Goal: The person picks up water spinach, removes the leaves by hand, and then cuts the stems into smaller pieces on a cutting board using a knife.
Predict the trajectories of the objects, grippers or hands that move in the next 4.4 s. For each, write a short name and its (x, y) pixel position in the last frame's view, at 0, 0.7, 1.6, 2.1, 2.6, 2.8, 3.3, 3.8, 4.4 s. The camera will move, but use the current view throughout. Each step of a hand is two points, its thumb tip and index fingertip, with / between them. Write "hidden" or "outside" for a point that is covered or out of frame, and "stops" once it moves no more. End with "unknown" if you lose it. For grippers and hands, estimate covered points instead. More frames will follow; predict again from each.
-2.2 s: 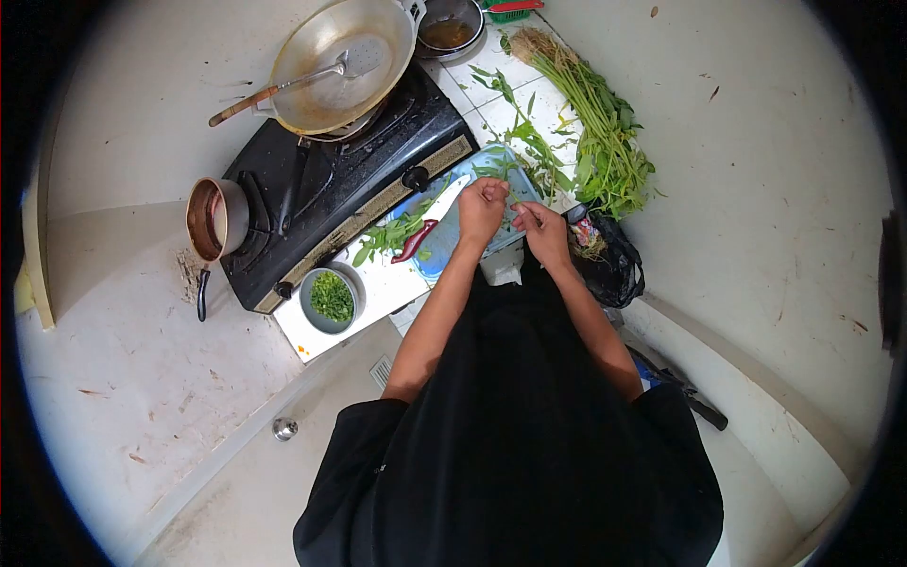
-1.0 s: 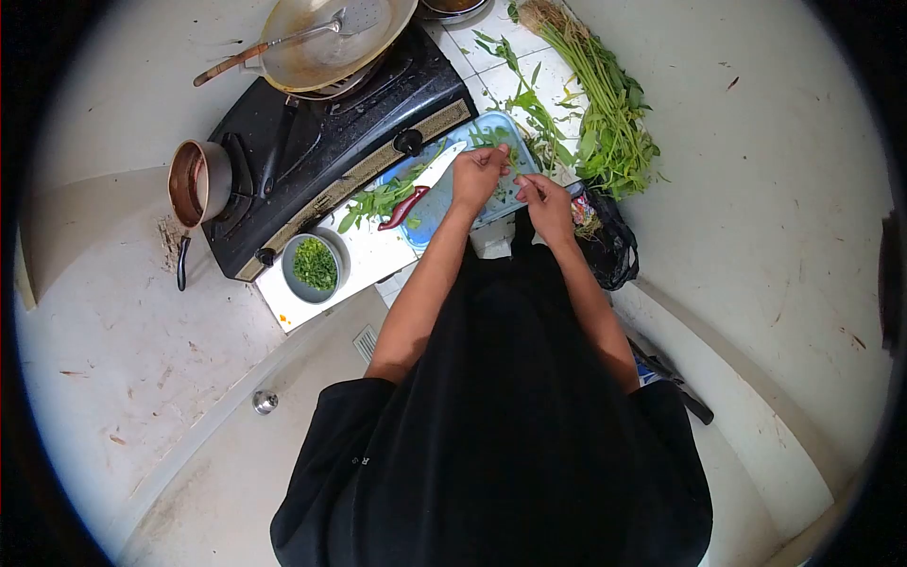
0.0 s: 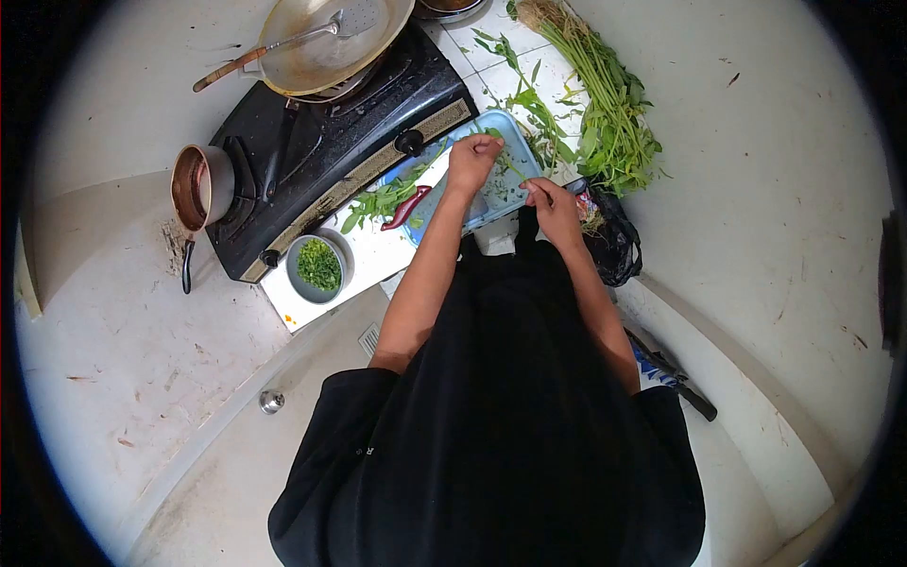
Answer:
water spinach stalk with few leaves: (512, 167) (523, 167) (526, 168) (538, 169) (543, 173) (541, 173) (550, 175) (528, 172) (474, 179)
left hand: (501, 138)/(496, 143) (484, 130)/(481, 123) (506, 148)/(502, 145) (486, 126)/(480, 117) (521, 159)/(516, 148) (515, 156)/(512, 150) (490, 127)/(489, 117) (488, 151)/(490, 151) (409, 180)/(405, 174)
right hand: (532, 182)/(523, 182) (546, 181)/(534, 185) (535, 178)/(525, 184) (545, 174)/(530, 181) (547, 171)/(528, 177) (545, 172)/(527, 181) (558, 176)/(537, 182) (540, 177)/(522, 184) (482, 192)/(474, 188)

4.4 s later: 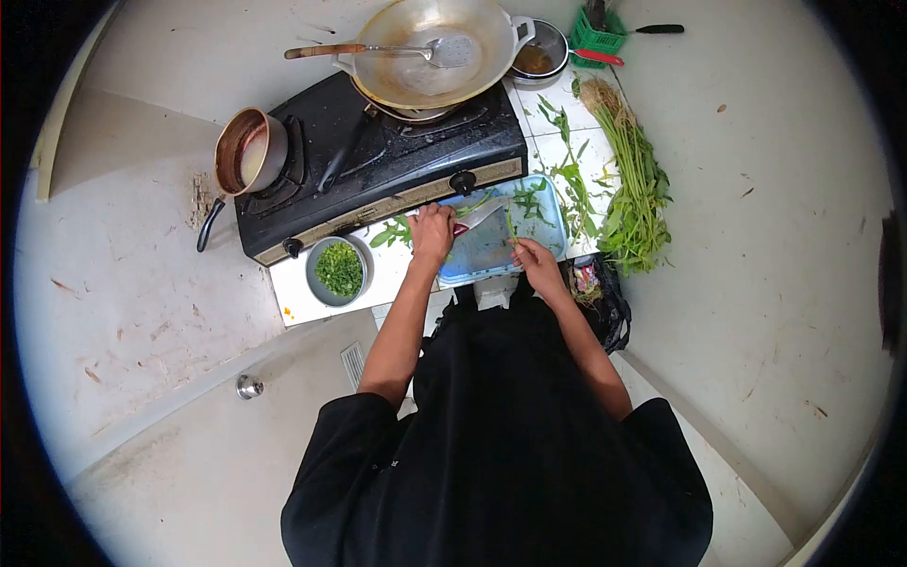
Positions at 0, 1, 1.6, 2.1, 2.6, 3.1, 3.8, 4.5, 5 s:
water spinach stalk with few leaves: (512, 231) (455, 224) (464, 205) (464, 205) hidden hidden hidden hidden hidden
leafy water spinach stalk: hidden (446, 204) (446, 204) (446, 204) (459, 208) (465, 219) (503, 206) (524, 199) (544, 177)
left hand: (453, 216)/(450, 209) (428, 210)/(430, 202) (441, 208)/(442, 200) (434, 201)/(435, 196) (424, 199)/(421, 185) (410, 202)/(397, 183) (460, 225)/(459, 216) (542, 200)/(534, 211) (563, 213)/(557, 212)
right hand: (517, 244)/(509, 239) (477, 243)/(467, 231) (461, 234)/(467, 218) (482, 224)/(490, 205) (500, 196)/(489, 201) (515, 205)/(506, 201) (551, 224)/(541, 214) (555, 236)/(560, 222) (561, 217)/(557, 212)

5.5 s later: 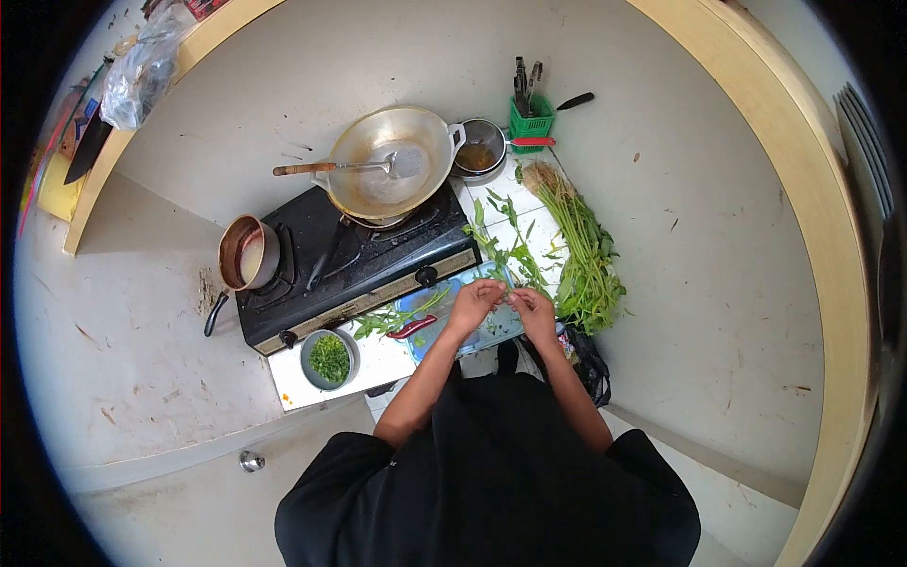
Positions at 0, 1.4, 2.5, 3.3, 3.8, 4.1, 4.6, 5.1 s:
leafy water spinach stalk: (496, 261) (528, 268) (506, 278) (510, 280) (523, 286) (515, 291) (516, 294) (528, 292)
left hand: (501, 283)/(503, 284) (488, 292)/(486, 285) (479, 266)/(485, 273) (505, 287)/(507, 292) (498, 264)/(507, 279) (512, 279)/(516, 287) (509, 293)/(510, 295) (486, 272)/(483, 271)
right hand: (512, 294)/(511, 290) (543, 288)/(536, 289) (519, 307)/(512, 311) (520, 304)/(510, 309) (536, 301)/(523, 307) (530, 311)/(518, 317) (519, 312)/(514, 314) (534, 308)/(532, 308)

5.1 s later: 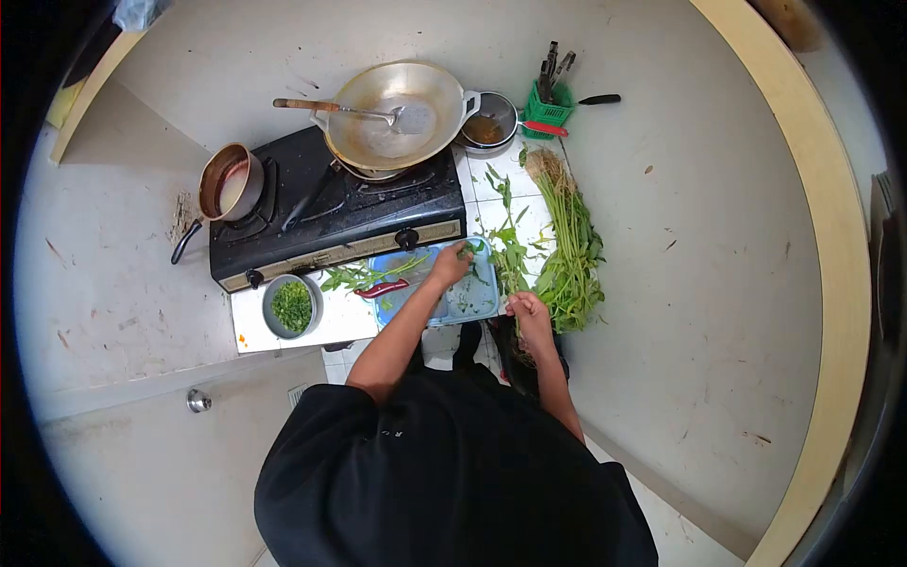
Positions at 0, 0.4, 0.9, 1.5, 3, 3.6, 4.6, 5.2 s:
leafy water spinach stalk: (507, 276) (504, 278) (491, 268) (493, 257) (489, 261) (475, 267) (470, 271) (467, 282)
left hand: (470, 247)/(466, 245) (502, 271)/(496, 271) (486, 264)/(484, 277) (459, 238)/(458, 236) (463, 258)/(460, 244) (468, 255)/(469, 249) (469, 258)/(469, 257) (453, 235)/(452, 233)
right hand: (511, 294)/(509, 293) (501, 299)/(505, 297) (491, 285)/(492, 287) (498, 278)/(501, 280) (491, 279)/(488, 282) (480, 289)/(472, 292) (467, 295)/(469, 297) (466, 304)/(469, 307)

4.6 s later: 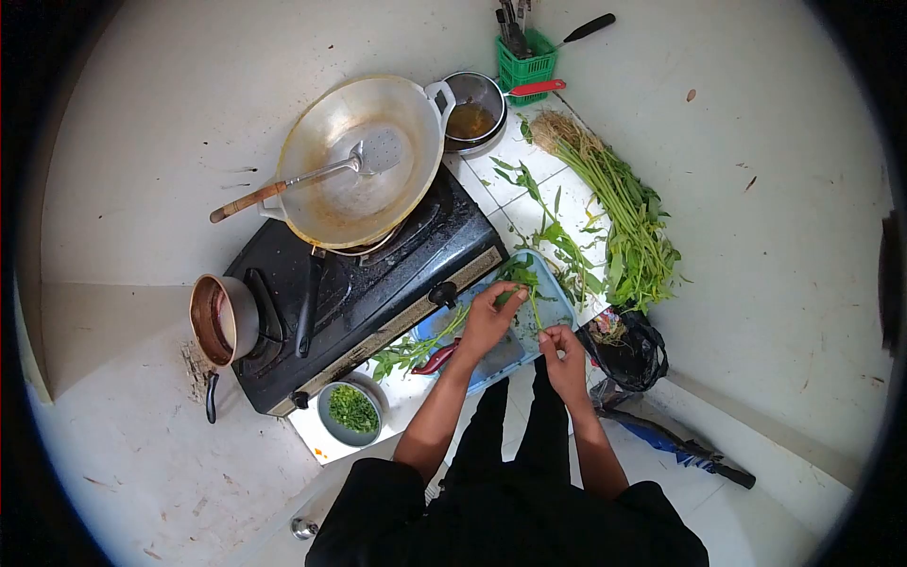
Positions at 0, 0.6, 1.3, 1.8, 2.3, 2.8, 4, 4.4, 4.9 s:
leafy water spinach stalk: (533, 305) (533, 315) (531, 317) (529, 334) (529, 329) (529, 325) (466, 358) (450, 316) (450, 317)
leafy water spinach stalk: (417, 349) (417, 349) (417, 349) (417, 349) (417, 349) (417, 349) (398, 321) (422, 276) (474, 284)
left hand: (526, 293)/(525, 288) (496, 273)/(493, 269) (523, 300)/(518, 295) (519, 326)/(497, 328) (536, 265)/(521, 271) (506, 309)/(510, 306) (441, 383)/(444, 382) (426, 341)/(427, 340) (405, 343)/(402, 339)
right hand: (541, 333)/(543, 333) (543, 344)/(548, 345) (544, 358)/(550, 358) (561, 363)/(569, 361) (615, 329)/(622, 329) (558, 339)/(556, 334) (443, 325)/(438, 322) (469, 314)/(459, 309) (518, 326)/(510, 320)

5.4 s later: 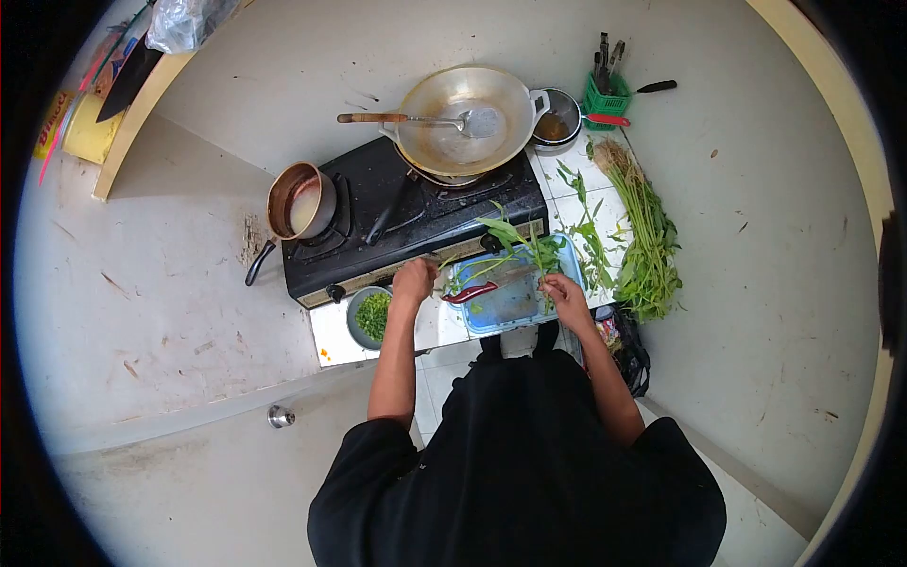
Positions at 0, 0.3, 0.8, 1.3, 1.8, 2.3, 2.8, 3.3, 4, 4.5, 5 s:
leafy water spinach stalk: (522, 242) (529, 246) (546, 256) (536, 254) (567, 252) (579, 255) (568, 258) (565, 260) (567, 259) (562, 269) (575, 279)
small water spinach sprig: (441, 281) (465, 279) stops
left hand: (435, 270)/(427, 268) (471, 263)/(473, 259) (447, 268)/(445, 275) (421, 281)/(421, 276) (529, 260)/(530, 257) (583, 286)/(583, 278) (579, 278)/(579, 277) (557, 264)/(558, 268) (570, 264)/(572, 265) (570, 285)/(569, 286) (558, 257)/(557, 269)
right hand: (545, 283)/(541, 278) (549, 286)/(546, 281) (557, 301)/(558, 296) (548, 298)/(548, 293) (567, 297)/(569, 294) (587, 300)/(586, 294) (580, 291)/(579, 289) (582, 289)/(582, 290) (586, 282)/(578, 287) (579, 292)/(572, 298) (583, 295)/(576, 300)

